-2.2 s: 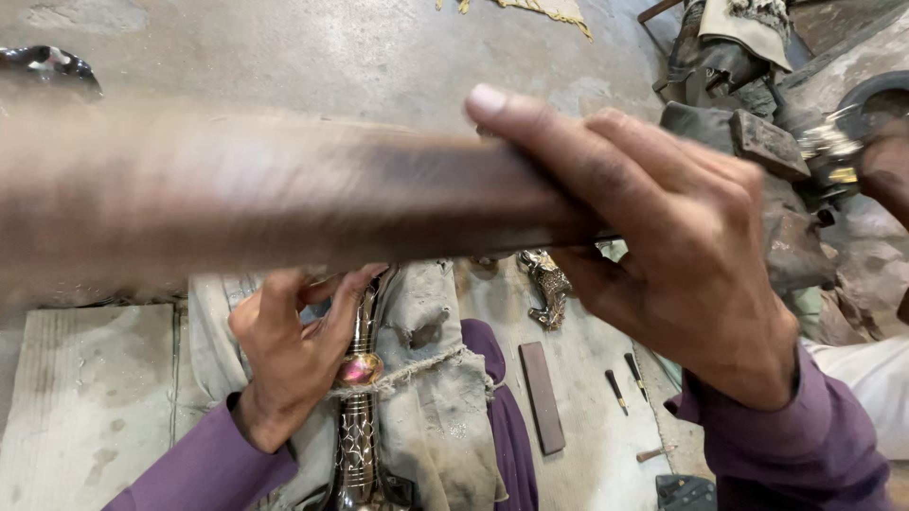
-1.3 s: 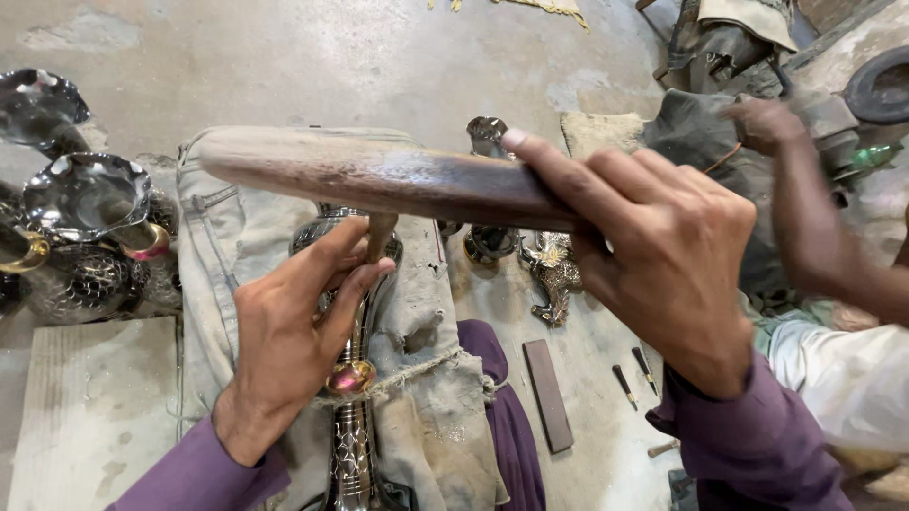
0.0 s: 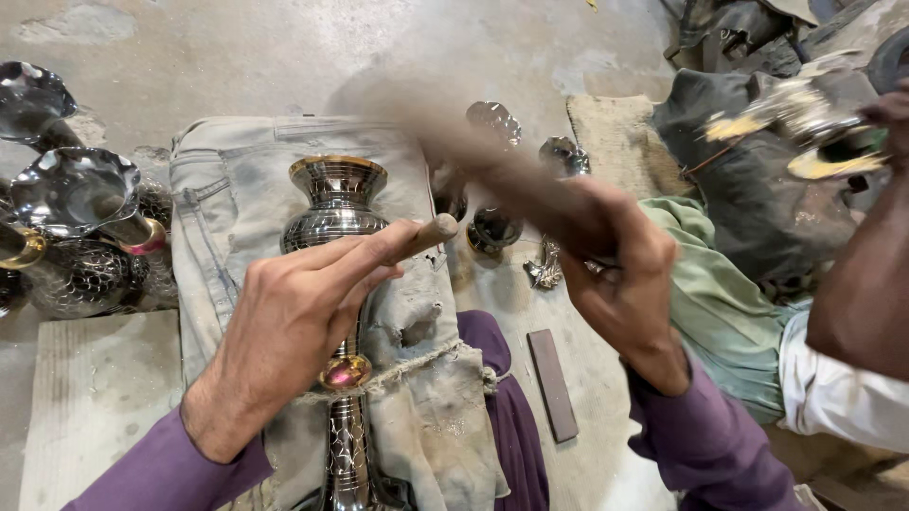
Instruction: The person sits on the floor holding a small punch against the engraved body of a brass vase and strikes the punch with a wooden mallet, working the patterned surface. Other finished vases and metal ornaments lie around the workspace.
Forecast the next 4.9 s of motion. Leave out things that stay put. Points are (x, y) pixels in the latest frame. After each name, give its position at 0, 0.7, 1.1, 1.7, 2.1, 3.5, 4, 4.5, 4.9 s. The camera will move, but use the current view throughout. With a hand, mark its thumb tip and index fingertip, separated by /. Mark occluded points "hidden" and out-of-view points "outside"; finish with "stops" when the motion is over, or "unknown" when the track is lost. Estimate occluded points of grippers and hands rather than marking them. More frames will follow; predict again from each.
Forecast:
flat wooden mallet: (490, 173) (550, 177) (485, 232) (520, 193) (603, 106) (282, 172) (196, 122) (366, 42) (338, 66)
small punch: (415, 243) (394, 207) (428, 225) (437, 224) (407, 207) (319, 235) (323, 228) (350, 210) (372, 218)
left hand: (389, 275)/(414, 213) (379, 245)/(399, 186) (395, 264)/(450, 208) (398, 251)/(442, 215) (393, 250)/(406, 185) (353, 248)/(301, 221) (354, 245)/(305, 207) (365, 241)/(335, 189) (371, 246)/(354, 193)
right hand: (569, 240)/(576, 184) (550, 270)/(573, 210) (542, 291)/(532, 232) (581, 257)/(596, 202) (587, 213)/(604, 112) (525, 117)/(442, 57) (469, 108)/(392, 61) (527, 131)/(486, 62) (574, 127)/(567, 53)

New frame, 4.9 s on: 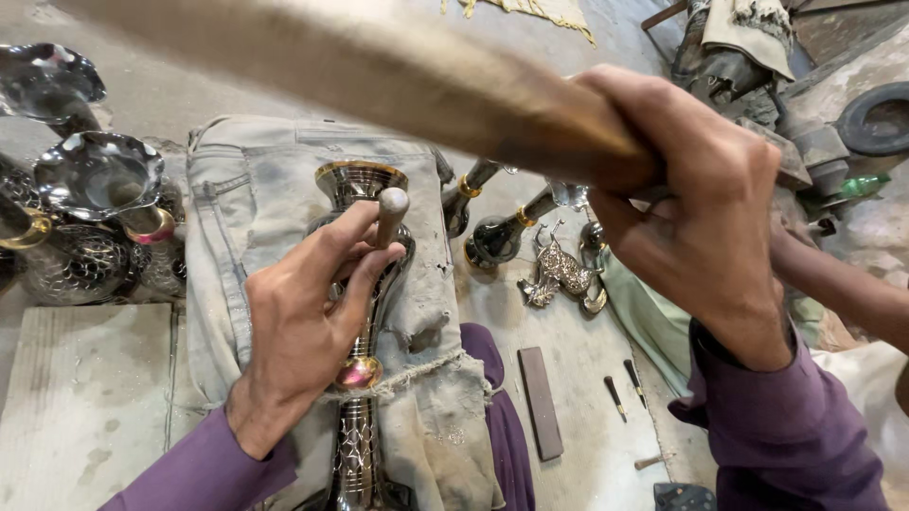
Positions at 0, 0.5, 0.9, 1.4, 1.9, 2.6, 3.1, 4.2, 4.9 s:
flat wooden mallet: (376, 78) (419, 164) (610, 99) (517, 229) (648, 282) (639, 261) (673, 249) (522, 300) (641, 372)
small punch: (388, 224) (392, 225) (411, 236) (442, 225) (457, 267) (460, 257) (451, 244) (462, 262) (464, 296)
left hand: (383, 252)/(374, 200) (388, 255)/(381, 202) (404, 269)/(404, 213) (406, 260)/(443, 214) (420, 281)/(468, 250) (408, 269)/(469, 239) (399, 267)/(449, 233) (417, 277)/(478, 243) (407, 269)/(479, 278)
right hand: (591, 154)/(594, 87) (569, 169)/(559, 137) (567, 218)/(574, 176) (533, 299)/(549, 247) (553, 323)/(594, 287) (563, 321)/(600, 276) (586, 312)/(621, 267) (523, 348)/(544, 307) (544, 348)/(585, 331)

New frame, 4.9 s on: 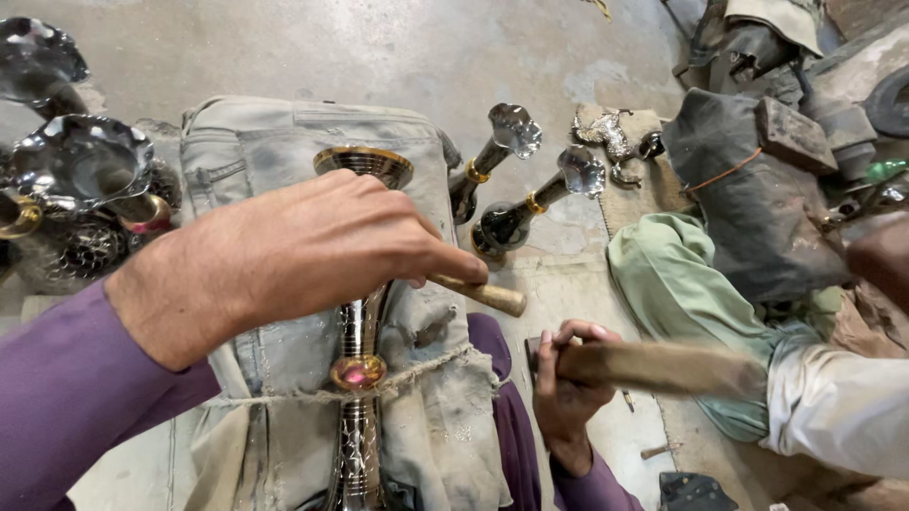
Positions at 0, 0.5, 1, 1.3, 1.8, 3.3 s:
flat wooden mallet: (653, 366) (645, 367) (547, 316) (580, 313) (620, 293) (661, 79)
small punch: (472, 290) (469, 291) (469, 286) (464, 275) (455, 248) (365, 178)
left hand: (412, 260)/(487, 270) (399, 261)/(481, 265) (392, 254)/(479, 262) (392, 256)/(477, 255) (401, 264)/(459, 239) (363, 227)/(354, 160)
right hand: (553, 339)/(596, 323) (542, 336)/(579, 326) (536, 333)/(551, 316) (548, 327)/(580, 308) (583, 307)/(637, 277) (625, 158)/(643, 66)

